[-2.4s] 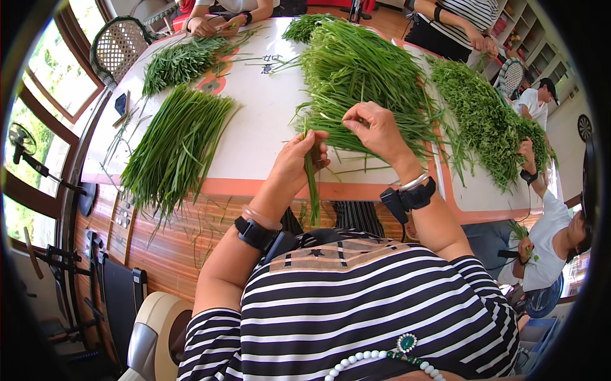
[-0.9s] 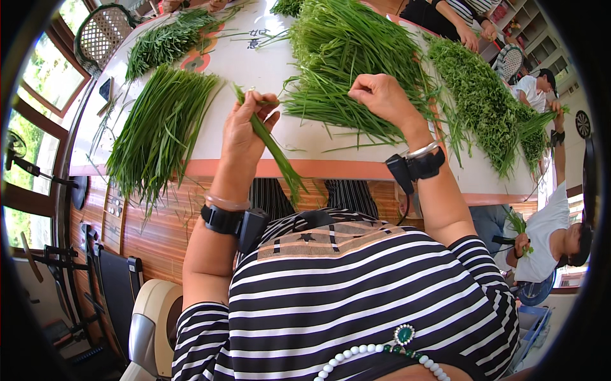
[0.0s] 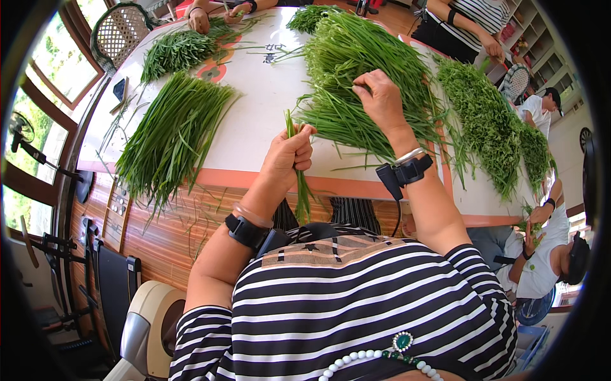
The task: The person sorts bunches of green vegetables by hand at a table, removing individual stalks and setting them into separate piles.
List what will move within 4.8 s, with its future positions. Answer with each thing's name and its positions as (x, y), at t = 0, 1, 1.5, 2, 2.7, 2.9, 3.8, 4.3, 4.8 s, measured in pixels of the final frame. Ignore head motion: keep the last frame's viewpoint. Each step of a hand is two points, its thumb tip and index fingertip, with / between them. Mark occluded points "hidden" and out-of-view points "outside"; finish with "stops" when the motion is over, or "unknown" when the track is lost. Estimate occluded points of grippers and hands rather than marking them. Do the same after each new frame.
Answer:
small bunch of green chives: (299, 169) (264, 160) (298, 158) (266, 157) (286, 173) (292, 165) (239, 181) (295, 179) (304, 173)
left hand: (310, 126)/(312, 132) (242, 109)/(253, 118) (307, 108)/(314, 99) (242, 101)/(259, 107) (279, 122)/(286, 133) (295, 119)/(303, 116) (207, 119)/(224, 125) (305, 131)/(311, 139) (302, 124)/(307, 131)
right hand: (356, 86)/(358, 83) (364, 100)/(366, 94) (340, 90)/(343, 85) (348, 126)/(347, 121) (336, 95)/(340, 95) (336, 103)/(339, 101) (328, 144)/(331, 142) (327, 149)/(331, 146) (383, 112)/(385, 111)

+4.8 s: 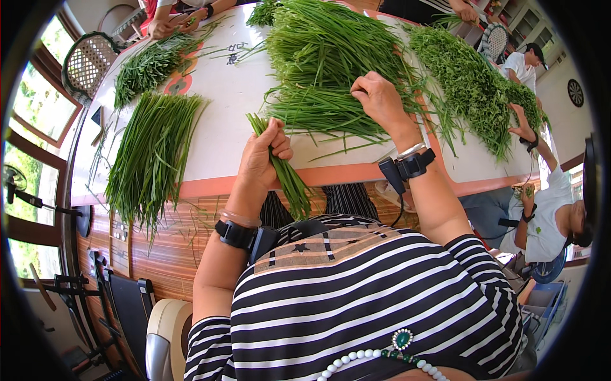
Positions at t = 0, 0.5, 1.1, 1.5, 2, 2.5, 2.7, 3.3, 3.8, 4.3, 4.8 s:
small bunch of green chives: (283, 168) (284, 167) (295, 160) (276, 161) (244, 159) (246, 175) (261, 176) (269, 171) (259, 174) (273, 171) (271, 169)
left hand: (272, 118)/(278, 125) (281, 123)/(289, 128) (291, 110)/(297, 107) (252, 112)/(266, 105) (196, 121)/(206, 127) (199, 126)/(211, 128) (233, 122)/(249, 125) (262, 122)/(270, 126) (246, 127)/(255, 128) (272, 124)/(281, 129) (263, 125)/(274, 132)
right hand: (356, 91)/(358, 89) (365, 97)/(362, 93) (305, 110)/(305, 105) (319, 115)/(319, 107) (330, 108)/(330, 105) (306, 128)/(309, 124) (307, 122)/(311, 119) (298, 121)/(301, 118) (302, 152)/(306, 146) (290, 138)/(294, 135) (308, 80)/(306, 79)

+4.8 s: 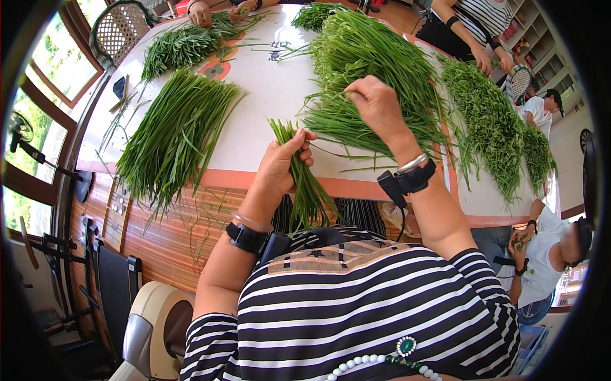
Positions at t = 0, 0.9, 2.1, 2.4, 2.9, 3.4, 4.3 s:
small bunch of green chives: (301, 173) (311, 175) (297, 176) (295, 176) (296, 176) (300, 177) (285, 186)
left hand: (301, 128)/(310, 137) (303, 130)/(317, 130) (296, 129)/(299, 137) (295, 127)/(298, 136) (296, 129)/(300, 135) (301, 128)/(305, 130) (272, 123)/(279, 134)
right hand: (351, 94)/(349, 92) (324, 151)/(320, 145) (356, 97)/(358, 99) (341, 122)/(341, 121) (335, 126)/(339, 125) (334, 127)/(337, 126) (339, 141)/(342, 140)

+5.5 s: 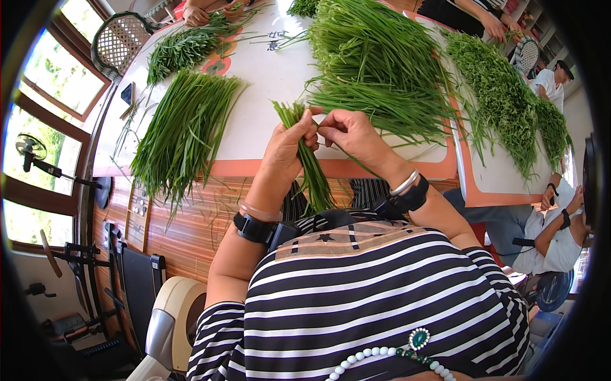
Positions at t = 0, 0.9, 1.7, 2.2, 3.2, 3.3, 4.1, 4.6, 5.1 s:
small bunch of green chives: (307, 158) (309, 159) (311, 156) (307, 159) (308, 158) (308, 158) (302, 171) (300, 162) (311, 155)
left hand: (309, 109)/(317, 114) (302, 111)/(311, 117) (300, 107)/(309, 108) (291, 109)/(298, 115) (299, 108)/(308, 108) (298, 108)/(308, 108) (292, 117)/(304, 118) (291, 114)/(297, 125) (296, 103)/(305, 103)
right hand: (320, 130)/(320, 132) (327, 125)/(331, 121) (338, 118)/(341, 116) (352, 106)/(357, 102) (332, 117)/(334, 113) (331, 120)/(333, 115) (320, 132)/(325, 127) (336, 103)/(340, 101) (329, 111)/(329, 107)

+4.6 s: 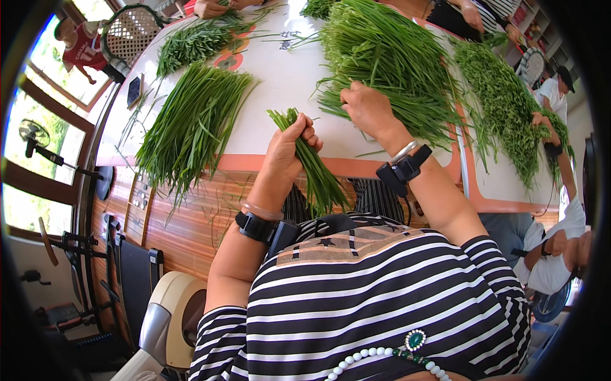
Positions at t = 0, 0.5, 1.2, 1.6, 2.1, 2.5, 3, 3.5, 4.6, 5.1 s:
small bunch of green chives: (308, 160) (320, 153) (312, 163) (312, 155) (313, 161) (315, 162) (314, 164) (317, 161) (313, 149) (315, 154)
left hand: (302, 113)/(307, 123) (307, 101)/(316, 102) (306, 108)/(315, 113) (301, 106)/(310, 112) (311, 113)/(317, 118) (312, 113)/(319, 117) (311, 117)/(317, 121) (318, 114)/(320, 115) (307, 99)/(317, 102) (301, 100)/(307, 107)
right hand: (345, 104)/(349, 102) (339, 112)/(339, 108) (358, 108)/(359, 106) (347, 126)/(349, 123) (352, 108)/(355, 109) (352, 109)/(355, 109) (338, 116)/(340, 113) (331, 108)/(333, 105) (332, 105)/(333, 107) (380, 98)/(383, 96)

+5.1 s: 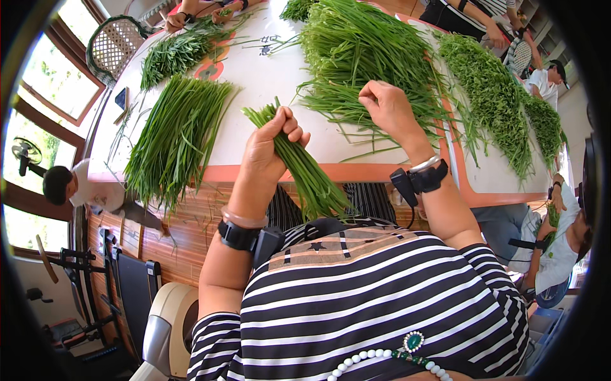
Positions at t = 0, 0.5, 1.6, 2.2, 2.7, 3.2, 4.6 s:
small bunch of green chives: (297, 160) (305, 163) (283, 163) (276, 163) (300, 158) (309, 158) (311, 153)
left hand: (280, 106)/(287, 113) (298, 114)/(304, 119) (282, 118)/(285, 116) (253, 110)/(263, 111) (274, 101)/(282, 109) (299, 107)/(307, 107) (308, 107)/(310, 106)
right hand: (362, 98)/(365, 96) (344, 91)/(342, 91) (329, 165)/(327, 168) (330, 164)/(329, 166) (365, 96)/(367, 95) (349, 88)/(353, 88) (318, 113)/(324, 114)

